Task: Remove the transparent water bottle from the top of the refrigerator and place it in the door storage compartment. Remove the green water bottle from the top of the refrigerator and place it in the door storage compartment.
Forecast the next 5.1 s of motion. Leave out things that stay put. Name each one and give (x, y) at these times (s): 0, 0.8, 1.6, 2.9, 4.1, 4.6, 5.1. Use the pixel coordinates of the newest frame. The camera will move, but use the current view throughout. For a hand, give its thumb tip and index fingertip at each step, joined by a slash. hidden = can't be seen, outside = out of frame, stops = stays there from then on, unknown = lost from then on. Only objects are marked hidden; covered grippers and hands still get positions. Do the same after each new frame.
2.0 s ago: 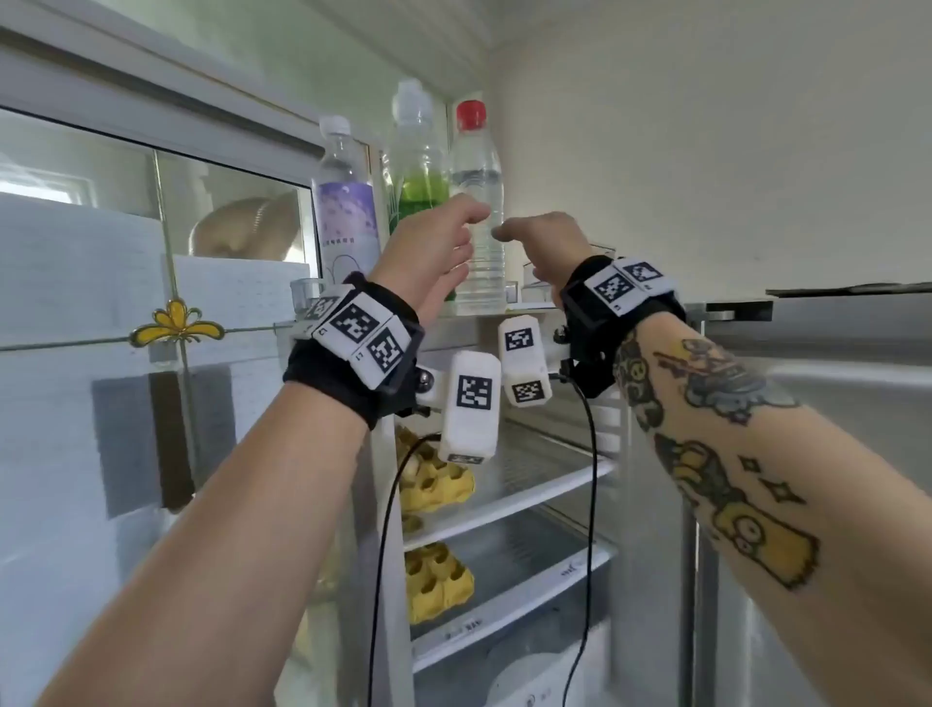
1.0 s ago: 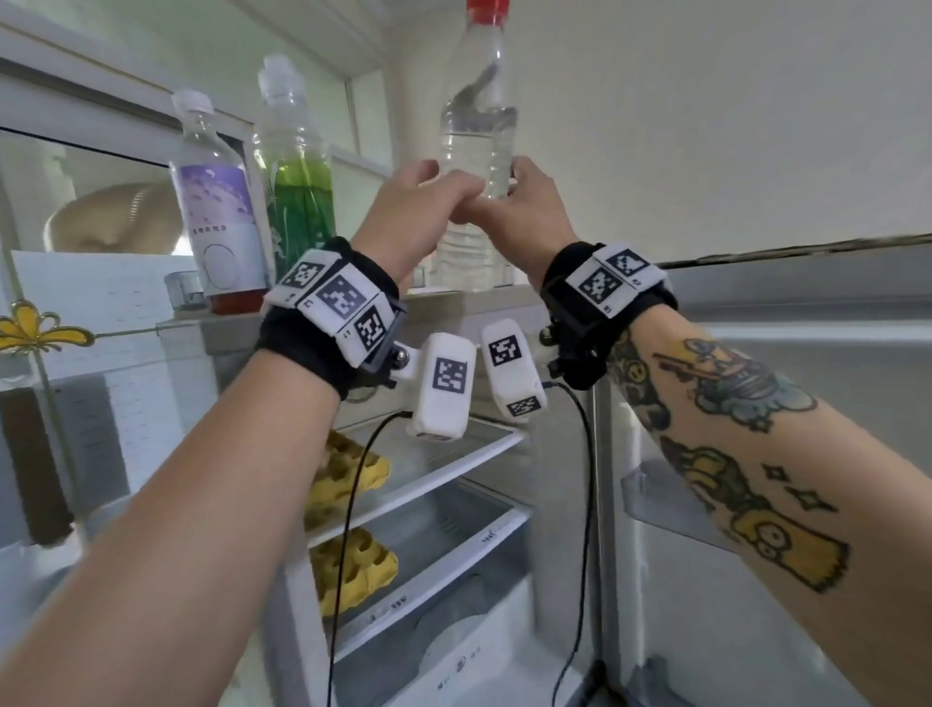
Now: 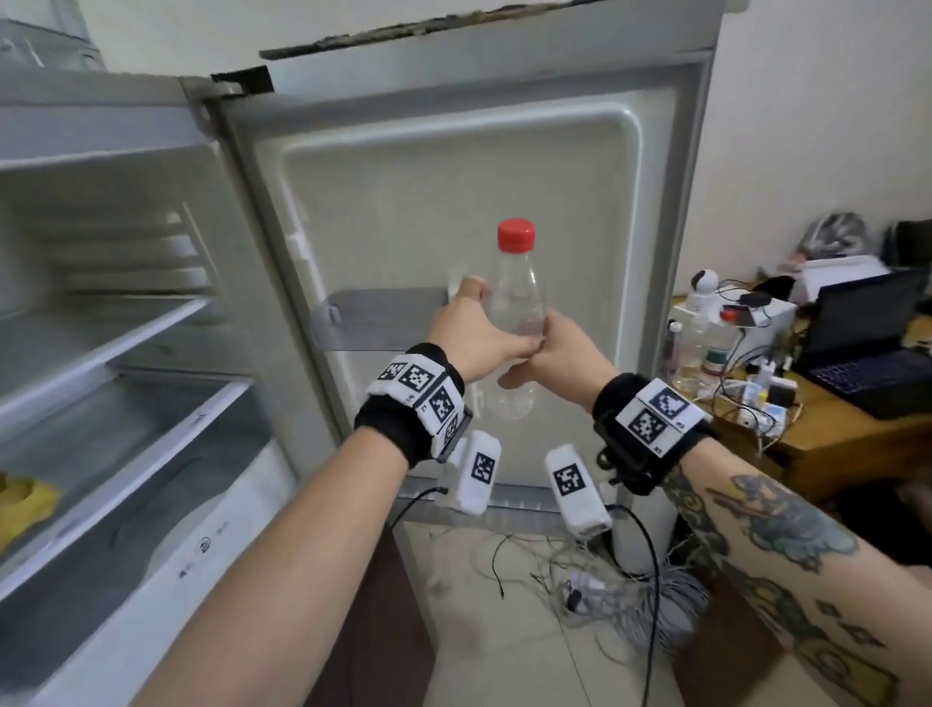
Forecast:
clear water bottle with red cap: (514, 321) (558, 437) (572, 469) hidden hidden hidden (562, 470)
green bottle with white cap: outside outside outside outside outside outside (126, 37)
left hand: (545, 340)/(495, 297) (570, 456)/(547, 428) (586, 478)/(559, 461) (180, 265)/(178, 254) outside outside (179, 94)/(100, 43)
right hand: (499, 387)/(503, 329) (553, 472)/(573, 446) (570, 494)/(587, 485) (182, 305)/(198, 306) outside outside (126, 165)/(182, 103)

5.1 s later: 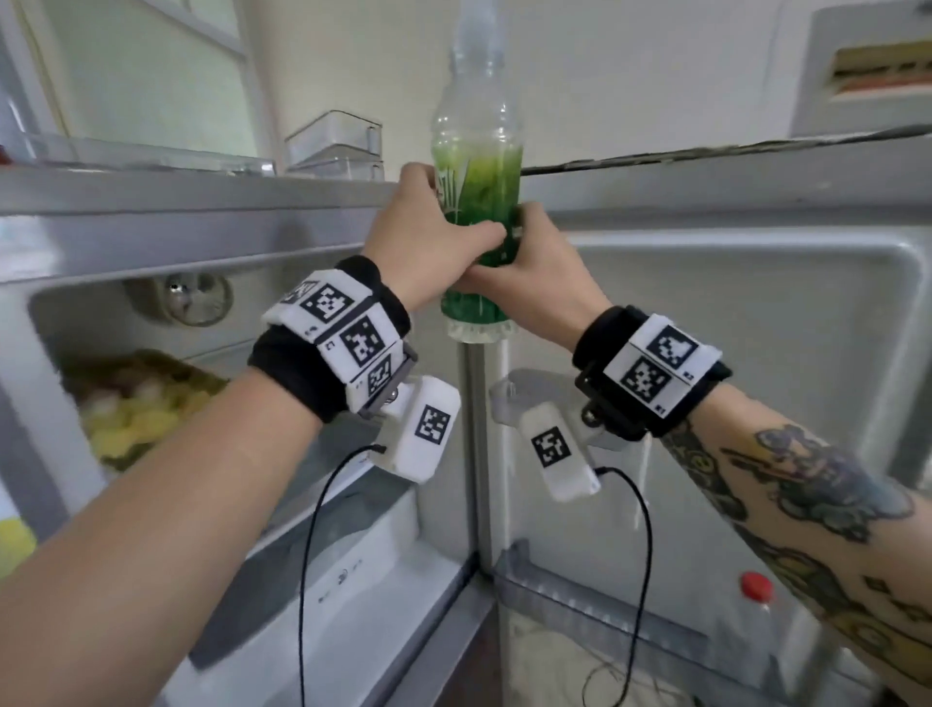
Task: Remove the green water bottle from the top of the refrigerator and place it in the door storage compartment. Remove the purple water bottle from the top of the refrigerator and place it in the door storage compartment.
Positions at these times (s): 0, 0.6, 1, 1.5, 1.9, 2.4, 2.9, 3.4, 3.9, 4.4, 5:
green bottle with white cap: (476, 178) (630, 410) (677, 507) (660, 555) (698, 598) (693, 607) (687, 613) stops
left hand: (501, 219)/(448, 178) (687, 401)/(613, 357) (727, 520)/(688, 464) (695, 563)/(661, 520) (733, 610)/(697, 565) (724, 625)/(690, 575) (696, 566)/(647, 505) (494, 400)/(469, 358) (160, 154)/(123, 107) outside outside
right hand: (447, 269)/(489, 222) (603, 492)/(631, 422) (658, 573)/(676, 522) (702, 595)/(706, 547) (725, 609)/(727, 572) (738, 611)/(729, 569) (713, 554)/(714, 513) (493, 411)/(500, 379) (175, 234)/(193, 194) outside outside

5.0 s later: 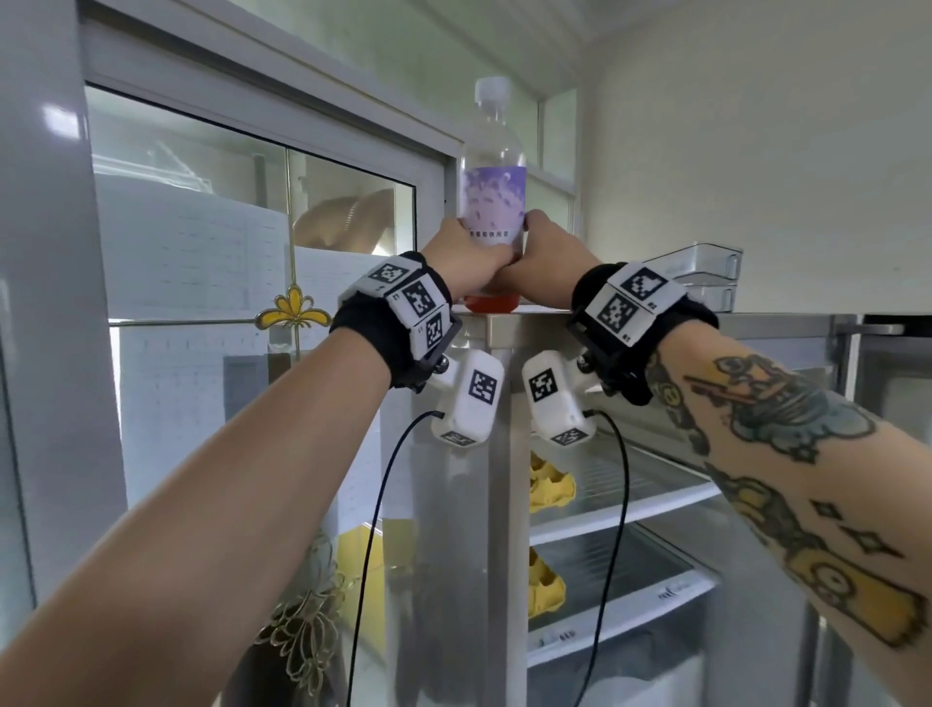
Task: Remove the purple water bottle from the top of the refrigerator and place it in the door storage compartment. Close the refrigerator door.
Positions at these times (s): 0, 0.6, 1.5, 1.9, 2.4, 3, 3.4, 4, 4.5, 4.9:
bottle with purple label: (494, 198) (701, 183) outside outside outside outside outside outside stops
refrigerator door: (891, 532) (891, 532) (891, 532) (891, 532) (891, 532) (891, 532) (891, 532) (891, 532) outside outside
left hand: (528, 249)/(499, 241) (748, 228)/(668, 209) outside outside outside outside outside outside unknown
right hand: (477, 273)/(510, 235) (665, 276)/(690, 219) outside outside outside outside outside outside unknown

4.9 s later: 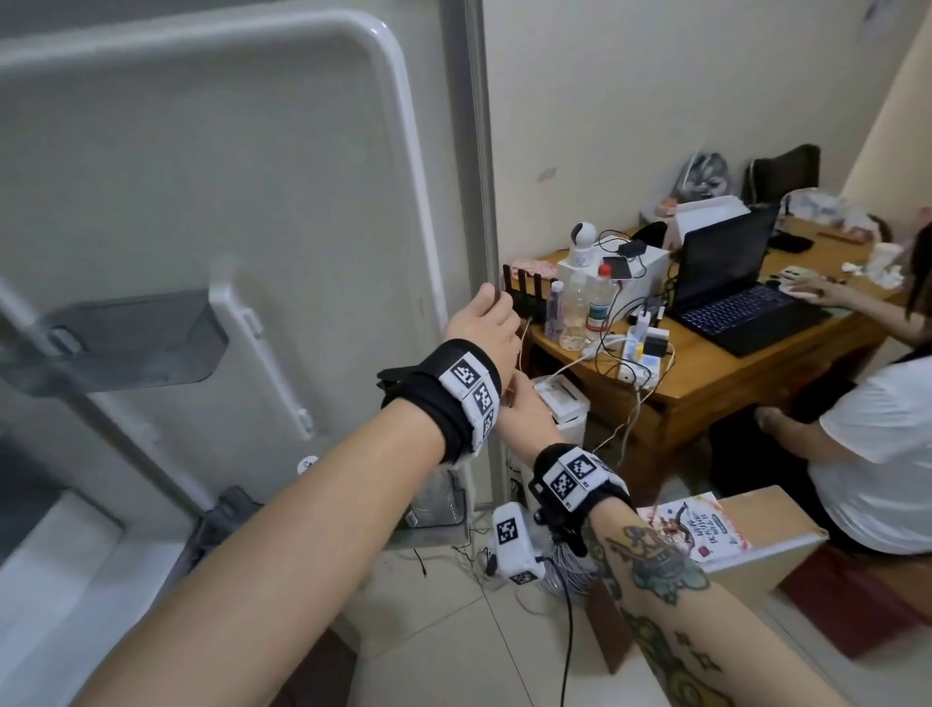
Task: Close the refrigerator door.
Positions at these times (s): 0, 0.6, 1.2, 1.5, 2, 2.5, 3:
refrigerator door: (277, 284) (117, 367) outside hidden hidden outside outside
left hand: (507, 355)/(505, 325) (492, 483)/(496, 433) outside outside unknown
right hand: (478, 402)/(497, 372) (460, 487)/(479, 465) outside outside outside outside outside

